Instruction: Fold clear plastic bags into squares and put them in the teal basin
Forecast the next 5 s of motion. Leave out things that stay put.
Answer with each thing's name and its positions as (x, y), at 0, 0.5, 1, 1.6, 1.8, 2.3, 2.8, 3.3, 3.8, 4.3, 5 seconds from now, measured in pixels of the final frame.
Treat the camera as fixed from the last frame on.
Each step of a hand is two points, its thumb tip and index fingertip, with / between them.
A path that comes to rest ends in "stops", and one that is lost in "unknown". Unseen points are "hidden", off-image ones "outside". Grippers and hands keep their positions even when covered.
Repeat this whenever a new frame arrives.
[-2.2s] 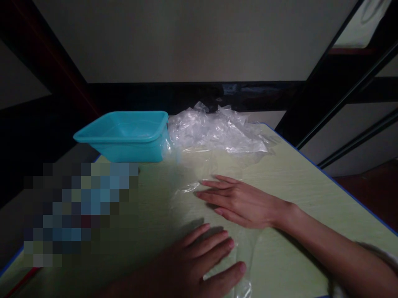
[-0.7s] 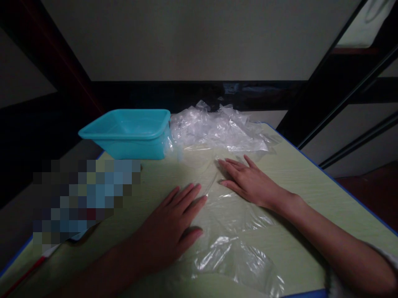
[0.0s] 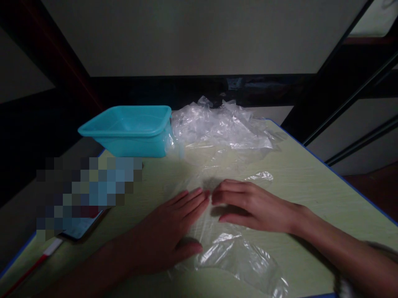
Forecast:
clear plastic bag: (223, 222) (220, 220) (217, 218) (215, 206) (215, 204) (215, 206) (223, 202) (223, 202) (229, 209) stops
left hand: (203, 246)/(210, 203) (205, 246)/(213, 212) (204, 244)/(211, 246) (202, 264)/(214, 234) (200, 264)/(215, 222) (197, 237)/(213, 211) (204, 250)/(218, 223) outside/(236, 241) (213, 295)/(225, 225) (212, 281)/(221, 224) (209, 268)/(219, 221)
right hand: (218, 220)/(207, 205) (248, 294)/(245, 253) (235, 274)/(242, 245) (229, 231)/(232, 241) (225, 221)/(226, 231) (222, 223)/(210, 199) (234, 172)/(231, 163) (235, 168)/(231, 166) (229, 173)/(223, 163) (230, 166)/(224, 162) (245, 174)/(226, 157)

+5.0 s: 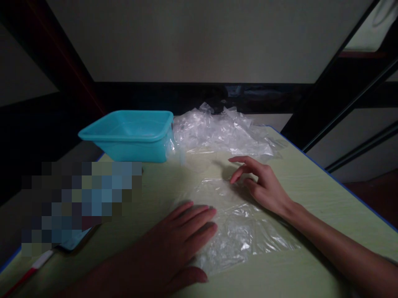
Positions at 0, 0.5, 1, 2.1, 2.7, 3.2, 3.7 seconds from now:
clear plastic bag: (230, 222) (223, 226) (220, 222) (218, 214) (218, 212) (219, 212) (225, 211)
left hand: (211, 284)/(221, 232) (193, 237)/(205, 200) (194, 235)/(208, 199) (183, 219)/(206, 200) (187, 225)/(203, 197) unknown
right hand: (247, 181)/(228, 163) (218, 229)/(207, 183) (225, 231)/(212, 183) (223, 230)/(208, 183) (224, 229)/(211, 180) (226, 223)/(214, 177) (232, 203)/(219, 172)

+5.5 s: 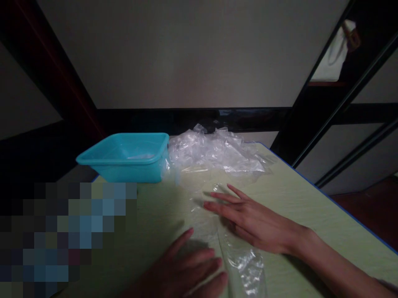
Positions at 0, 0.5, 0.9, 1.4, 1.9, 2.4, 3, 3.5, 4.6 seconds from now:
clear plastic bag: (221, 242) (214, 241) (208, 240) (210, 241) (212, 242) (208, 243) (211, 249) (213, 252) (215, 254)
left hand: (201, 289)/(221, 266) (180, 236)/(198, 213) (171, 229)/(185, 214) (171, 226)/(185, 212) (166, 276)/(198, 268) (167, 270)/(193, 273) (176, 265)/(198, 269) (183, 269)/(205, 285) (186, 285)/(197, 280)
right hand: (232, 221)/(204, 205) (244, 210)/(217, 196) (249, 208)/(218, 194) (249, 205)/(222, 192) (248, 252)/(223, 248) (251, 278)/(228, 277) outside outside (261, 284)/(259, 271)

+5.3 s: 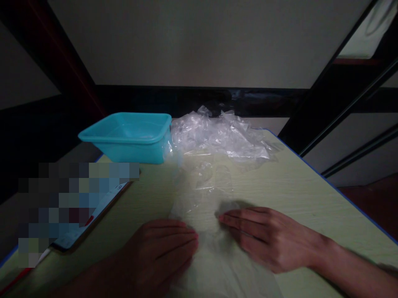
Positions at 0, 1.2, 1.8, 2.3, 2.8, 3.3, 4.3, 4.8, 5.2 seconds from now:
clear plastic bag: (211, 232) (211, 232) (215, 227) (212, 207) (211, 205) (211, 204) (213, 208) stops
left hand: (192, 250)/(200, 252) (188, 233)/(195, 241) (182, 241)/(189, 242) (190, 227)/(187, 201) (188, 215)/(177, 185) (185, 219)/(173, 179) (184, 237)/(179, 184) (182, 224)/(175, 182) (187, 252)/(207, 218)
right hand: (239, 242)/(235, 242) (246, 245)/(236, 246) (247, 238)/(235, 247) (231, 207)/(232, 196) (234, 205)/(232, 184) (235, 202)/(233, 180) (240, 208)/(232, 188) (242, 204)/(234, 183) (239, 208)/(231, 196)

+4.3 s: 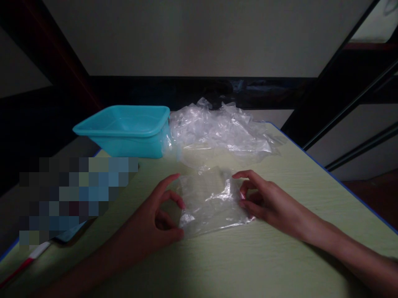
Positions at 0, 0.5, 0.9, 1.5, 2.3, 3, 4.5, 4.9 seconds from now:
left hand: (184, 231)/(179, 178) (181, 218)/(175, 177) (187, 246)/(207, 212) (194, 263)/(214, 218) (194, 287)/(209, 210) outside/(215, 230) outside/(215, 236) outside/(216, 232)
right hand: (240, 202)/(232, 182) (243, 198)/(235, 177) (239, 202)/(231, 191) (239, 209)/(228, 197) (237, 283)/(211, 206) (234, 222)/(226, 179) (238, 214)/(230, 184) (239, 217)/(224, 187)

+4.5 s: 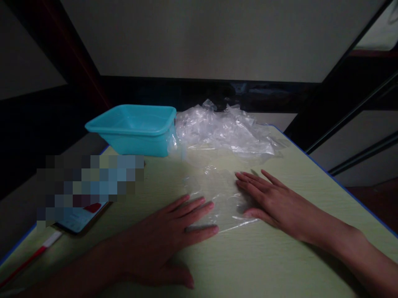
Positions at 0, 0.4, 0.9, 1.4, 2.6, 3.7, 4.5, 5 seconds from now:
clear plastic bag: (218, 200) (219, 200) (218, 200) (219, 200) (210, 191) stops
right hand: (241, 213)/(233, 184) (242, 216)/(228, 187) (247, 225)/(228, 188) (250, 223)/(230, 188) (248, 272)/(217, 208) (246, 260)/(218, 218) (250, 247)/(229, 220) (247, 232)/(233, 217)

